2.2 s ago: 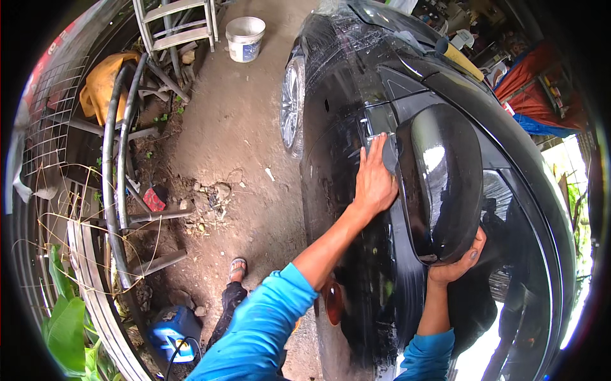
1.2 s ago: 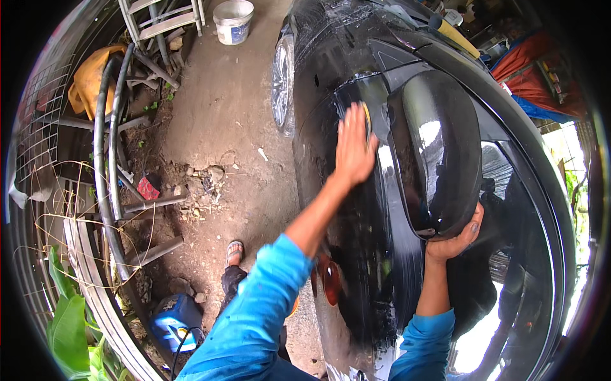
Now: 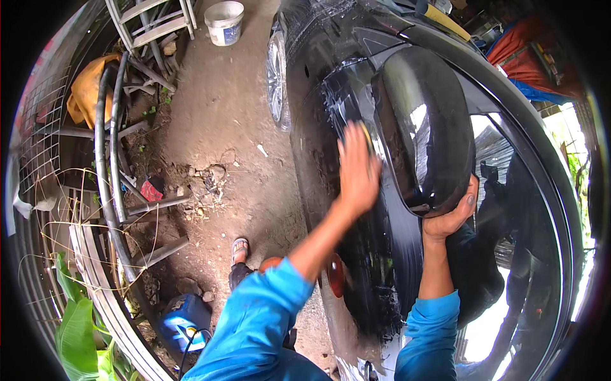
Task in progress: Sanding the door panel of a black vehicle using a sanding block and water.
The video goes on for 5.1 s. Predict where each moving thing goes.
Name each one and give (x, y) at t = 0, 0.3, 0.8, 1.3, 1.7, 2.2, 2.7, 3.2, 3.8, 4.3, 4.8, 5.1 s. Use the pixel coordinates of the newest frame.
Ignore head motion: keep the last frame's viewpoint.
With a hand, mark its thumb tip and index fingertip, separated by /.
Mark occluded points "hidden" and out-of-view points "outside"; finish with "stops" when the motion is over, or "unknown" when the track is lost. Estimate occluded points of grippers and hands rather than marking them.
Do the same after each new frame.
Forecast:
yellow sanding block with sandpaper: (366, 141) (351, 117) (342, 124) (336, 139) (332, 115) (346, 119) (381, 184) (368, 141) (382, 154) (362, 111) (352, 80) (361, 70)
left hand: (376, 164)/(356, 131) (371, 148)/(348, 117) (358, 146)/(338, 121) (350, 159)/(331, 136) (349, 134)/(329, 114) (363, 140)/(347, 115) (377, 193)/(387, 166) (361, 164)/(376, 143) (366, 159)/(377, 135) (360, 129)/(366, 104) (357, 96)/(353, 70) (366, 89)/(360, 64)
right hand: (471, 193)/(454, 165) (471, 191)/(454, 163) (471, 191)/(453, 163) (469, 195)/(453, 165) (472, 194)/(459, 163) (477, 198)/(464, 169) (482, 204)/(465, 175) (486, 200)/(470, 172) (489, 208)/(473, 178) (487, 214)/(471, 184) (484, 211)/(466, 186) (480, 211)/(463, 183)

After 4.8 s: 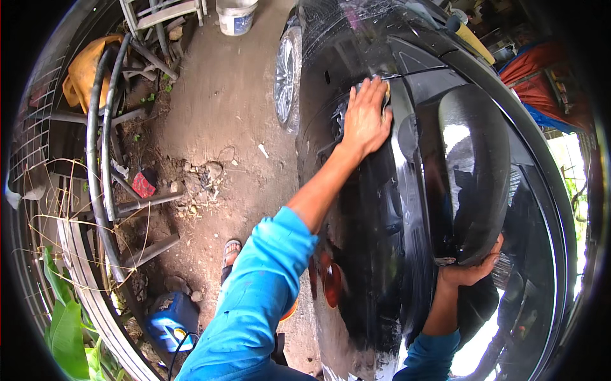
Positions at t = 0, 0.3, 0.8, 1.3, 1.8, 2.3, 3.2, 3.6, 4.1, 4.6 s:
yellow sanding block with sandpaper: (384, 98) (395, 88) hidden hidden hidden hidden (415, 279) (398, 318) (405, 313) (403, 280)
left hand: (387, 116)/(386, 87) (397, 110)/(393, 82) (391, 133)/(391, 94) (378, 125)/(366, 98) (383, 150)/(377, 120) (391, 176)/(384, 144) (403, 269)/(425, 250) (384, 316)/(415, 300) (373, 314)/(410, 303) (386, 302)/(418, 283)
right hand: (499, 256)/(486, 229) (496, 256)/(482, 225) (478, 251)/(465, 222) (478, 243)/(460, 215) (476, 237)/(461, 214) (482, 242)/(461, 213) (490, 243)/(472, 209) (491, 247)/(474, 209) (482, 256)/(480, 238) outside

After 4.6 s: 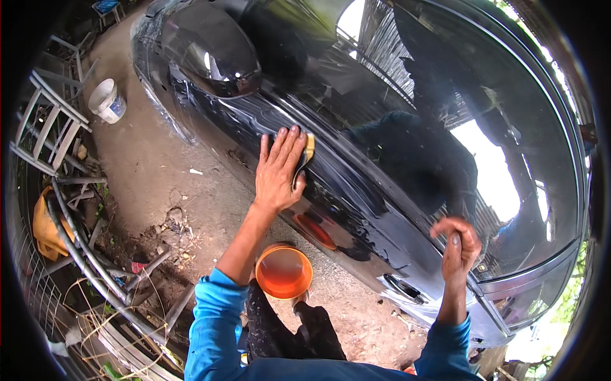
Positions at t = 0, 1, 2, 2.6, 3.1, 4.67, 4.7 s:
yellow sanding block with sandpaper: (305, 151) (324, 203) (262, 273) (242, 259) (193, 244) (203, 93) (211, 91)
orange bucket: (284, 271) (284, 271) (298, 274) (279, 261) (224, 223) (187, 208) (187, 208)
left hand: (317, 182)/(319, 142) (325, 226)/(313, 190) (262, 273)/(255, 270) (240, 254)/(244, 258) (192, 242)/(194, 236) (220, 90)/(198, 86) (231, 95)/(207, 89)
right hand: (449, 230)/(443, 217) (371, 290)/(370, 282) (324, 270)/(325, 268) (309, 254)/(310, 252) (244, 198)/(247, 195) (226, 116)/(220, 98) (240, 117)/(232, 98)

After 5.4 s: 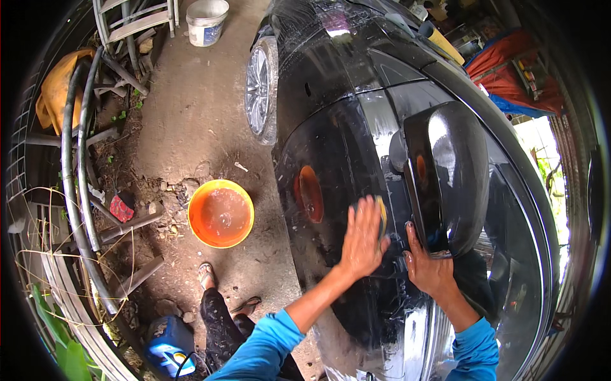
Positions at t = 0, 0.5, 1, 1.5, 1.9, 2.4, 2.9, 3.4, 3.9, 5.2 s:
yellow sanding block with sandpaper: (378, 213) (369, 151) (333, 115) (357, 192) (347, 166) (359, 203) (366, 243) (376, 275) (388, 293) (373, 174)
left hand: (383, 225)/(373, 189) (375, 173)/(367, 140) (345, 129)/(328, 108) (364, 203)/(346, 169) (357, 187)/(339, 159) (368, 216)/(348, 187) (377, 248)/(358, 216) (384, 281)/(370, 247) (391, 305)/(387, 271) (385, 193)/(366, 161)
right hand: (408, 254)/(409, 225) (407, 252)/(408, 223) (407, 250)/(406, 223) (413, 258)/(413, 227) (412, 252)/(411, 223) (416, 250)/(414, 220) (419, 250)/(417, 219) (419, 249)/(414, 220) (414, 247)/(409, 220) (411, 242)/(405, 217)

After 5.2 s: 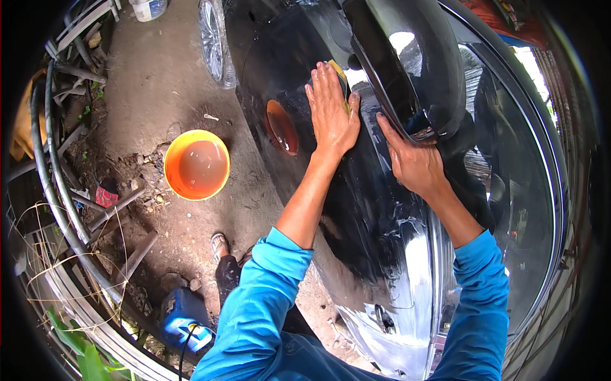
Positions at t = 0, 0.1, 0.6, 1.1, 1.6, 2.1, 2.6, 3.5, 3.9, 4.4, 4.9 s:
yellow sanding block with sandpaper: (337, 78) (341, 78) (400, 230) (403, 231) (406, 248) (404, 258) (401, 257) (394, 249) (368, 178) (394, 191) (406, 212)
left hand: (355, 95)/(327, 65) (358, 96)/(329, 66) (400, 241)/(391, 206) (406, 240)/(397, 208) (406, 256)/(400, 225) (406, 262)/(398, 233) (405, 264)/(396, 237) (400, 253)/(387, 228) (380, 198)/(356, 172) (401, 208)/(386, 178) (408, 220)/(398, 189)
right hand: (396, 146)/(382, 116) (398, 148)/(384, 118) (396, 136)/(384, 108) (397, 128)/(386, 103) (395, 125)/(385, 100) (395, 126)/(385, 100) (396, 126)/(385, 99) (395, 125)/(386, 98) (387, 126)/(378, 98) (391, 127)/(384, 101) (390, 129)/(385, 101)

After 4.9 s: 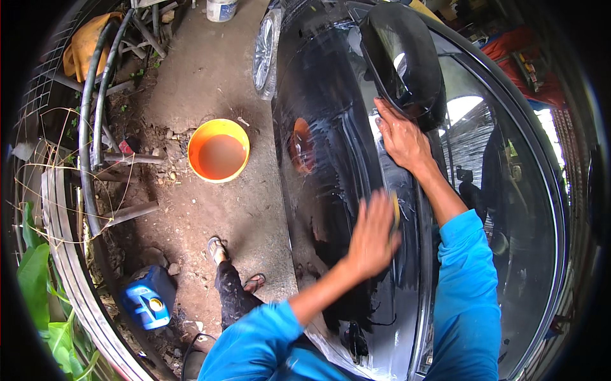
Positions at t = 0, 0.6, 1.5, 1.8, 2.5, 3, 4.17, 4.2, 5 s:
yellow sanding block with sandpaper: (392, 209) (378, 193) (358, 233) (338, 151) (358, 118) (366, 119) (365, 139) (376, 155) (378, 155)
left hand: (394, 220)/(385, 182) (381, 218)/(373, 180) (367, 239)/(351, 209) (356, 174)/(336, 148) (366, 149)/(375, 122) (366, 147)/(372, 118) (367, 153)/(372, 123) (368, 168)/(377, 139) (367, 169)/(378, 144)
right hand: (380, 118)/(379, 99) (374, 119)/(376, 96) (375, 119)/(379, 95) (372, 117)/(374, 93) (369, 117)/(372, 86) (370, 121)/(372, 88) stops

